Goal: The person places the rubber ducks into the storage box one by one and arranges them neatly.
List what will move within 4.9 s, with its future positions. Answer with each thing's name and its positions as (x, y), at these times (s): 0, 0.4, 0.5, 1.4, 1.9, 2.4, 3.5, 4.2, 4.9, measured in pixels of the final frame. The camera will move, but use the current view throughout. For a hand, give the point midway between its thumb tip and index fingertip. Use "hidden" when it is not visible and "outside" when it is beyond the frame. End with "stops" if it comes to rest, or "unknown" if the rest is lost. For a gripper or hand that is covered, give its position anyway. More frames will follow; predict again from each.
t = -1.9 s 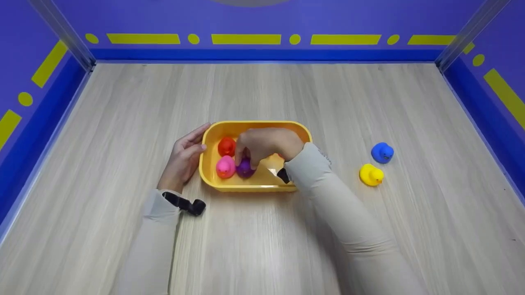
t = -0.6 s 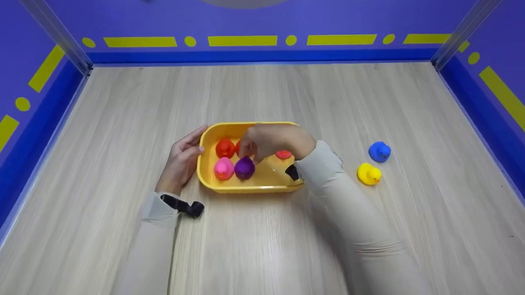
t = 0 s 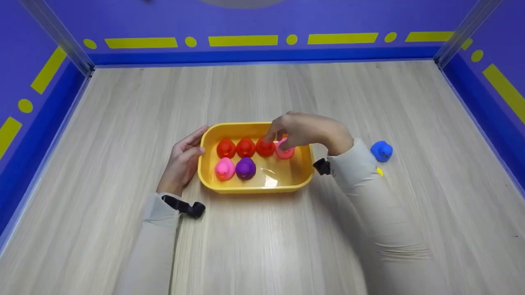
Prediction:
blue rubber duck: (381, 151) (381, 151) (381, 151) (381, 151) (381, 151) (381, 151) (378, 151) (365, 147) (352, 142)
right hand: (276, 151) (299, 145) (304, 144) (346, 141) (366, 146) (380, 151) (382, 155) (368, 150) (356, 147)

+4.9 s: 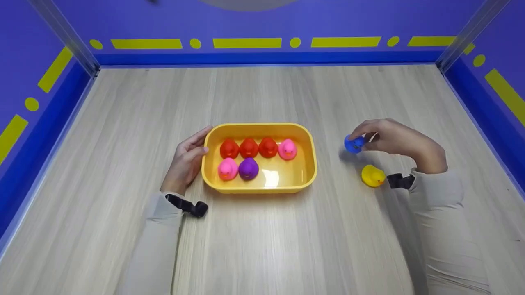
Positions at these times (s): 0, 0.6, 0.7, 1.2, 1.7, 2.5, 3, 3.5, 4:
blue rubber duck: (354, 144) (339, 140) (337, 139) (322, 137) (307, 143) (279, 155) (273, 160) (270, 163) (269, 167)
right hand: (358, 149) (343, 147) (340, 147) (327, 144) (310, 149) (283, 160) (278, 161) (273, 167) (272, 170)

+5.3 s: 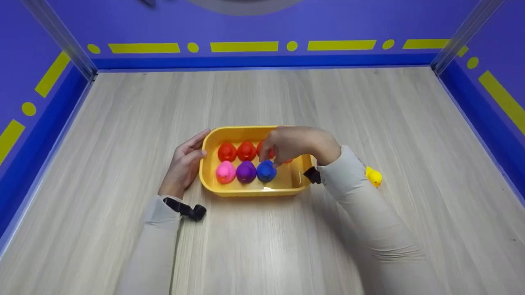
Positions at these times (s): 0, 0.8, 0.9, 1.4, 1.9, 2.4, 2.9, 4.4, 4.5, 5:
yellow rubber duck: (373, 176) (373, 176) (373, 176) (373, 176) (373, 176) (373, 176) (368, 177) (331, 153) (329, 152) (313, 152)
right hand: (272, 169) (302, 158) (306, 158) (326, 164) (359, 169) (369, 178) (371, 178) (334, 157) (331, 156) (316, 155)

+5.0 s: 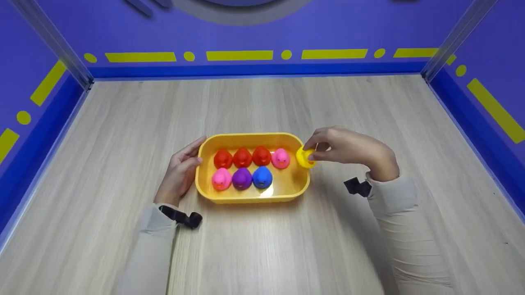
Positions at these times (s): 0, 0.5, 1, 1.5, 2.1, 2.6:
yellow rubber duck: (306, 157) (296, 160) (289, 169) (286, 174) (283, 176) hidden
right hand: (310, 161) (298, 163) (291, 170) (289, 176) (285, 177) unknown

